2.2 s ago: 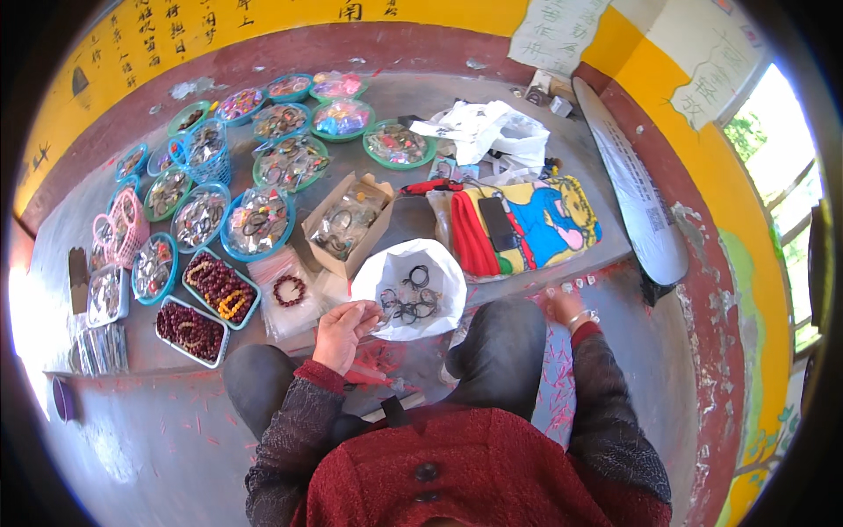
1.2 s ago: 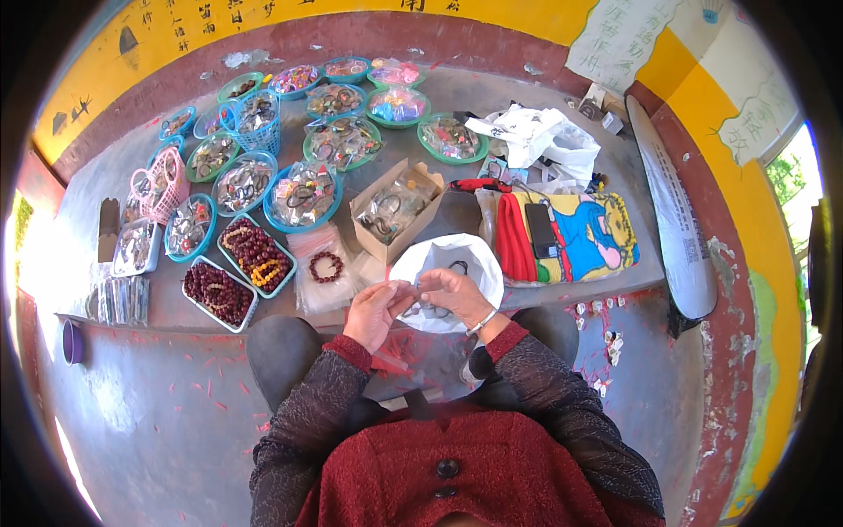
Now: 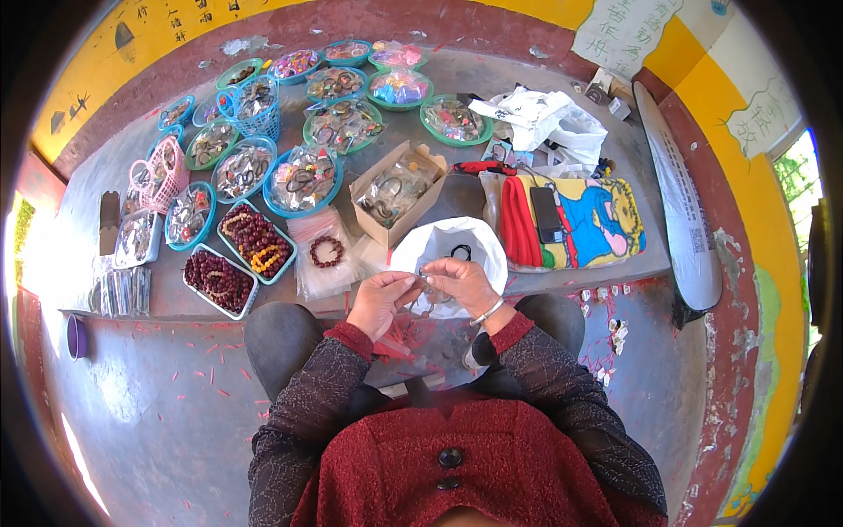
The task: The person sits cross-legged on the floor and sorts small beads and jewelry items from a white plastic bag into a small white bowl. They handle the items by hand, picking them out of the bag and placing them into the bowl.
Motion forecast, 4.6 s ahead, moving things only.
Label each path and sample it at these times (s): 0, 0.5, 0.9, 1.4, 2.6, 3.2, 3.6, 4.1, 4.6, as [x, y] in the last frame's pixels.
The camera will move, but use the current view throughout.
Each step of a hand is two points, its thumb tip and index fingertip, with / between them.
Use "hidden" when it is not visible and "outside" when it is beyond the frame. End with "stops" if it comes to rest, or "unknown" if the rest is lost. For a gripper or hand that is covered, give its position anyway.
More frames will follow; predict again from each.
left hand: [407, 279]/[414, 277] [399, 280]/[412, 277] [400, 278]/[413, 279] [399, 275]/[408, 275] [419, 292]/[421, 289] [406, 280]/[416, 283] [394, 269]/[409, 271] [407, 281]/[414, 283] [416, 289]/[421, 291]
right hand: [431, 278]/[425, 274] [433, 282]/[424, 277] [434, 284]/[423, 280] [436, 271]/[429, 258] [426, 300]/[432, 293] [432, 288]/[434, 288] [437, 280]/[434, 281] [436, 278]/[433, 280] [431, 284]/[428, 282]

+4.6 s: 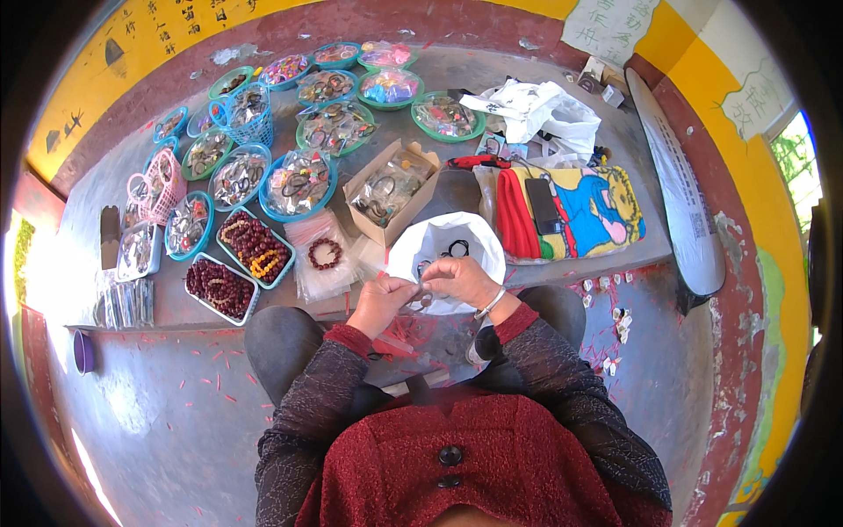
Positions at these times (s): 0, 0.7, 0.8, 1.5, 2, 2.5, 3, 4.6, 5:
small clear packet with a hair tie: [420, 294] [434, 275] [435, 273] [409, 168] [400, 177] hidden hidden hidden hidden
small clear bag with a red strip: hidden hidden hidden hidden hidden [374, 269] [374, 269] [392, 273] [408, 271]
left hand: [413, 287]/[419, 288] [410, 285]/[416, 288] [406, 283]/[413, 285] [394, 277]/[402, 276] [396, 280]/[406, 280] [377, 291]/[384, 293] [361, 289]/[362, 287] [364, 260]/[368, 261] [383, 271]/[389, 278]
right hand: [428, 281]/[425, 279] [443, 259]/[440, 261] [444, 262]/[441, 264] [434, 164]/[432, 165] [441, 253]/[435, 259] [439, 296]/[440, 295] [441, 300]/[446, 298] [427, 289]/[418, 267] [428, 267]/[423, 264]

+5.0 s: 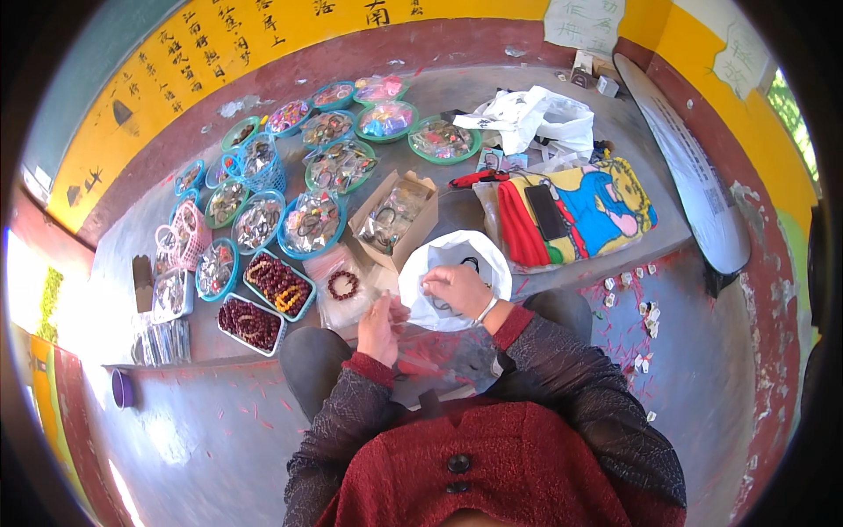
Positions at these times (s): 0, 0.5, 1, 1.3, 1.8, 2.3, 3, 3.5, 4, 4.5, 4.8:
small clear bag with a red strip: [414, 292] [414, 279] [409, 272] [410, 272] [407, 277] [409, 281] [408, 280] [411, 285] [416, 294] [413, 297] [419, 298]
left hand: [388, 295]/[394, 301] [406, 289]/[410, 290] [396, 287]/[403, 283] [400, 292]/[404, 284] [403, 294]/[407, 285] [404, 295]/[410, 288] [407, 296]/[409, 294] [414, 301]/[414, 301] [403, 299]/[401, 298] [402, 299]/[402, 294] [405, 301]/[408, 291]

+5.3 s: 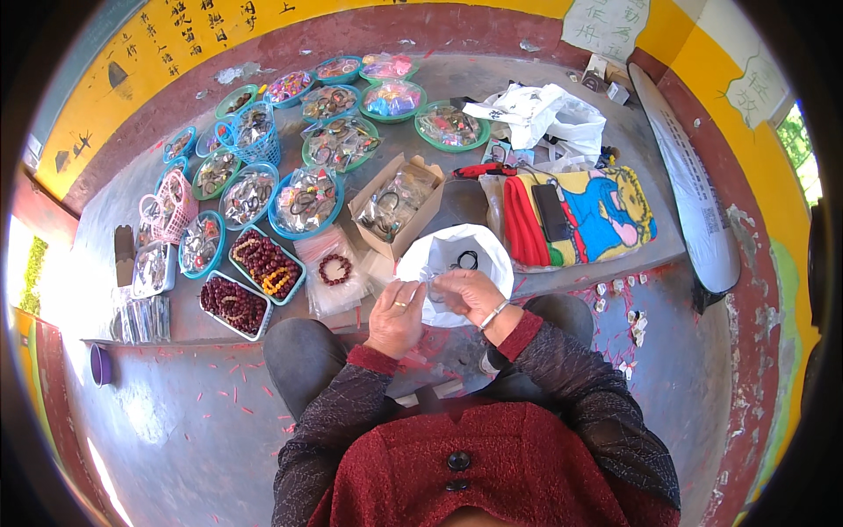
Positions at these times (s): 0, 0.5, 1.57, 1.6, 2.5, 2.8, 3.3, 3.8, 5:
small clear bag with a red strip: [429, 289] [425, 288] [430, 295] [430, 295] [416, 299] [400, 302] [393, 293] [400, 298] [403, 298]
black hair tie with a bead: [468, 260] [468, 260] [468, 260] [468, 260] [468, 260] [468, 260] [468, 260] [450, 265] [445, 271]
left hand: [417, 304]/[423, 288] [422, 299]/[412, 276] [434, 318]/[439, 299] [434, 317]/[438, 299] [415, 297]/[421, 287] [403, 294]/[409, 291] [389, 293]/[394, 287] [393, 300]/[399, 296] [400, 299]/[405, 301]
right hand: [439, 278]/[439, 285] [443, 284]/[440, 281] [439, 306]/[438, 306] [438, 306]/[438, 307] [435, 302]/[424, 288] [425, 321]/[401, 292] [463, 259]/[455, 254] [459, 267]/[455, 264] [451, 272]/[449, 272]

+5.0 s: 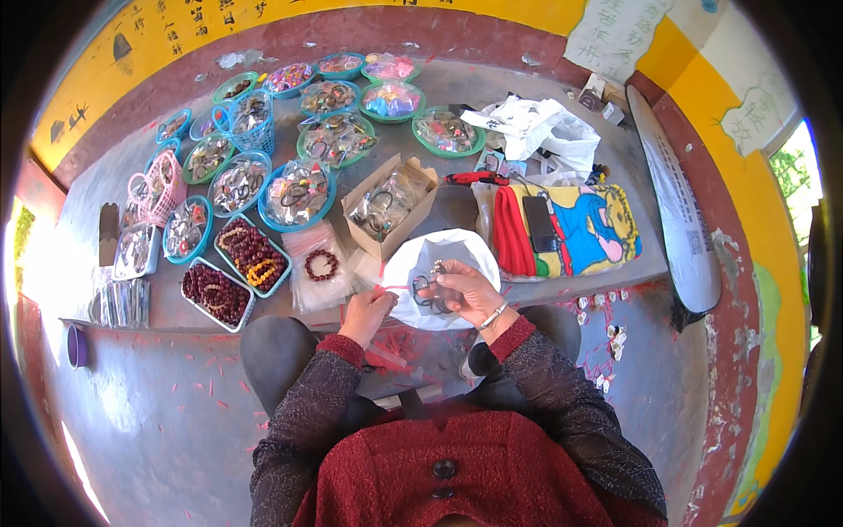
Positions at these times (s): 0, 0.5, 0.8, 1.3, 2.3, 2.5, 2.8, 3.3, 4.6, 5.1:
small clear bag with a red strip: [391, 298] [394, 308] [401, 316] [403, 324] [407, 322] [408, 322] [409, 321] [411, 321] [409, 328] [404, 317]
black hair tie with a bead: [439, 273] [422, 290] [418, 291] [420, 299] [422, 301] [424, 300] [419, 303] [419, 308] [424, 298] [406, 279]
left hand: [388, 299]/[392, 301] [399, 305]/[402, 313] [402, 311]/[405, 316] [409, 314]/[411, 321] [411, 311]/[413, 321] [411, 309]/[414, 319] [409, 309]/[412, 313] [408, 311]/[414, 310] [418, 316]/[421, 316] [403, 296]/[412, 295]
right hand: [443, 275]/[441, 274] [430, 291]/[426, 290] [422, 300]/[420, 292] [419, 304]/[423, 296] [425, 302]/[426, 295] [423, 306]/[423, 299] [426, 305]/[428, 300] [430, 306]/[433, 304] [428, 301]/[424, 291] [425, 305]/[419, 296]

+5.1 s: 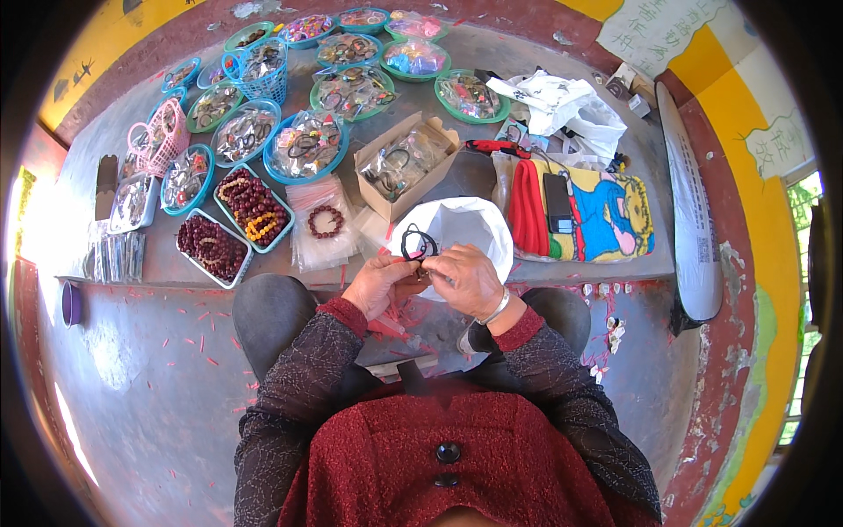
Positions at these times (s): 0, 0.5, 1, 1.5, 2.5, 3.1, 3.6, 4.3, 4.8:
black hair tie with a bead: [419, 245] [422, 252] [422, 250] [428, 255] [433, 278] [437, 273] [429, 281] [433, 277] [427, 285]
left hand: [412, 263]/[422, 262] [416, 268]/[427, 271] [417, 272]/[424, 275] [426, 280]/[436, 276] [422, 280]/[434, 281] [419, 275]/[433, 274] stops
right hand: [436, 275]/[430, 265] [435, 286]/[436, 281] [433, 287]/[433, 283] [440, 266]/[447, 223] [439, 286]/[435, 278] [434, 276]/[434, 269] [442, 277]/[444, 278] [439, 278]/[435, 264] [444, 277]/[440, 271]

